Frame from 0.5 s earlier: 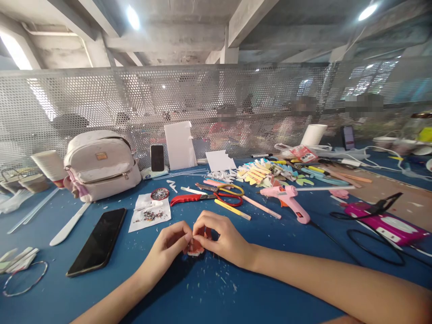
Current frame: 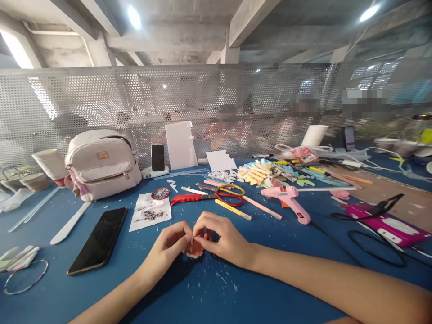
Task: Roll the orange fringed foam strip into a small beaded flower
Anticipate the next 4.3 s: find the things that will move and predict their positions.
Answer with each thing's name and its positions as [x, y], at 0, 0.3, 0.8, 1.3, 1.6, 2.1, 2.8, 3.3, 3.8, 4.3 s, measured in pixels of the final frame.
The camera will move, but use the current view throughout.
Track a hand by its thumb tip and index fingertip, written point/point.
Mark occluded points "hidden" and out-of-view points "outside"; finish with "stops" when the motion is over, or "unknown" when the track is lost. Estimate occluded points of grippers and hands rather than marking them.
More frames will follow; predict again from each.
left hand: [197, 231]/[193, 245] [198, 231]/[193, 245] [196, 233]/[194, 248] [195, 234]/[195, 246] [193, 235]/[195, 245] [192, 233]/[192, 242] [192, 229]/[192, 240] [193, 228]/[192, 234] stops
right hand: [197, 238]/[195, 240] [195, 241]/[195, 240] [195, 237]/[196, 239] [199, 233]/[198, 240] [200, 234]/[200, 241] [198, 232]/[197, 235] [197, 230]/[197, 232] [194, 233]/[195, 231] [192, 236]/[195, 234] [191, 237]/[194, 235]

